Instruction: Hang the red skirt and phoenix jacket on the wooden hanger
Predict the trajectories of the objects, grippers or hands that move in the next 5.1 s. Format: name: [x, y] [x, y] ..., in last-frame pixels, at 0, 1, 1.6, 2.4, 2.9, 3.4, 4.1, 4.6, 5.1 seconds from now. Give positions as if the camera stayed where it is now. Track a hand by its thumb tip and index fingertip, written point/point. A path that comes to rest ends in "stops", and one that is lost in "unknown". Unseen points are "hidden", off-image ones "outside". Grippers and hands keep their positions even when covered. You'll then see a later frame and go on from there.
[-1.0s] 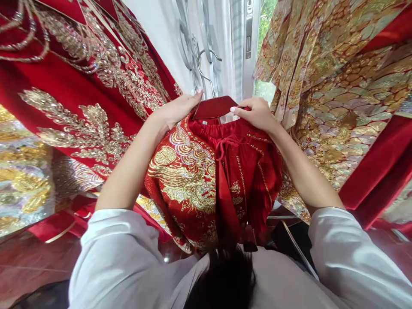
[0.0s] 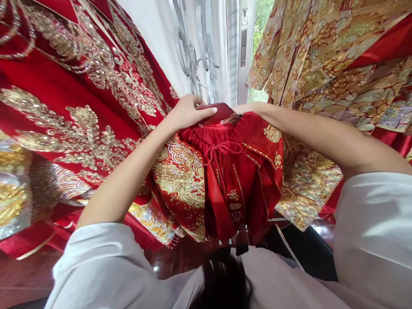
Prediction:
red jacket with gold phoenix embroidery: [179, 179] [195, 182] [270, 89] [211, 150] [202, 159] [212, 165] [211, 163] [209, 161] [215, 161]
left hand: [213, 115]/[205, 113] [240, 108]/[238, 101] [251, 86]/[250, 89] unknown
right hand: [217, 105]/[228, 108] [262, 88]/[265, 89] [286, 99]/[287, 102] [356, 122]/[352, 117] [278, 202]/[273, 198] [251, 132]/[251, 127] [233, 88]/[241, 107] [243, 107]/[250, 115] [243, 152]/[256, 134]

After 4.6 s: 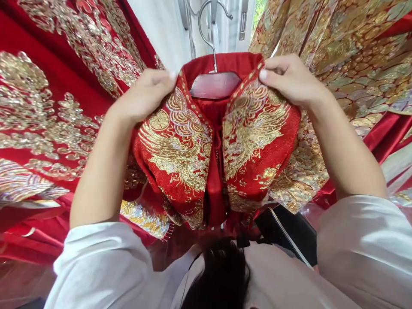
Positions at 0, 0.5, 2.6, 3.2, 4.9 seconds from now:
left hand: [185, 81]/[179, 101] [203, 141]/[177, 124] [211, 211]/[209, 209] [224, 212]/[218, 204] [225, 213]/[219, 209]
right hand: [257, 80]/[264, 90] [251, 135]/[267, 115] [246, 210]/[250, 203] [230, 214]/[232, 208] [229, 212]/[233, 206]

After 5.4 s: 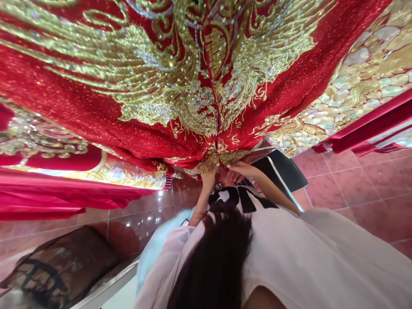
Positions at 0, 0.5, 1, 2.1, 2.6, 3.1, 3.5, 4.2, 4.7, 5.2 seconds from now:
red jacket with gold phoenix embroidery: [212, 86] [215, 83] [209, 79] [199, 66] [213, 68] [231, 83] [221, 81] [228, 82] [226, 84] [233, 66]
left hand: [218, 164]/[214, 160] [219, 160]/[217, 163] [218, 161]/[217, 159] [214, 153]/[209, 149] [218, 176]/[211, 160] unknown
right hand: [225, 166]/[229, 175] [218, 163]/[221, 168] [217, 153]/[217, 157] unknown

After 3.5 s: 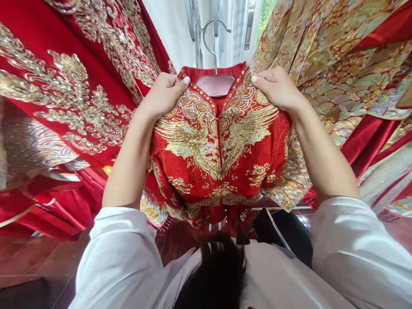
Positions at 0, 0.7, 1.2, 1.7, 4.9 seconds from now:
red jacket with gold phoenix embroidery: [220, 146] [222, 147] [223, 147] [227, 141] hidden
red pleated drawstring skirt: [219, 103] [219, 103] [219, 103] [219, 103] [222, 152]
left hand: [189, 76]/[172, 92] [195, 88]/[186, 102] [196, 92]/[192, 99] [194, 88]/[181, 103] [170, 124]/[163, 118]
right hand: [253, 76]/[265, 90] [219, 123]/[224, 116] [222, 123]/[223, 118] [233, 191]/[238, 190] unknown

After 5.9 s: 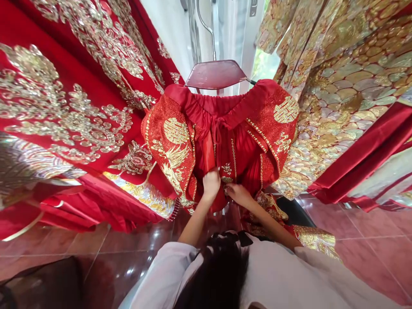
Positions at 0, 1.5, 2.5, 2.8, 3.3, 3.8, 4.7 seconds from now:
red jacket with gold phoenix embroidery: [293, 227] [271, 220] [275, 220] [270, 218] [274, 218] [298, 235] [298, 235]
red pleated drawstring skirt: [222, 146] [224, 149] [224, 147] [220, 147] [222, 150] [234, 150] [233, 176]
left hand: [216, 172]/[218, 173] [218, 156]/[214, 157] [212, 158]/[217, 155] [197, 149]/[197, 136] [185, 118]/[179, 110] [170, 97]/[171, 113] [176, 169]/[175, 166]
right hand: [226, 189]/[225, 187] [230, 194]/[233, 189] [220, 169]/[217, 175] [237, 189]/[238, 194] [256, 112]/[258, 111] unknown

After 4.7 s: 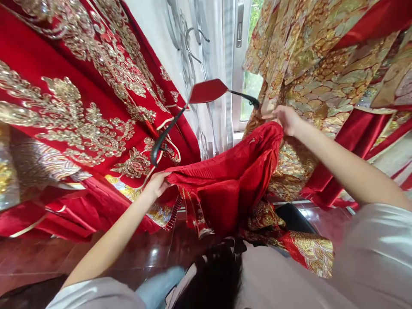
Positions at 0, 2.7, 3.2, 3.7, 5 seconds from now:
red pleated drawstring skirt: [225, 180] [224, 168] [227, 157] [211, 156] [210, 153]
wooden hanger with metal hook: [208, 91] [203, 93] stops
left hand: [173, 174]/[171, 172] [250, 97]/[238, 101] [254, 98]/[244, 105] [235, 104]/[246, 87] [175, 96]/[166, 115]
right hand: [270, 113]/[262, 121] [269, 110]/[265, 118] [275, 95]/[276, 89] [235, 142]/[230, 141] [235, 95]/[246, 106]

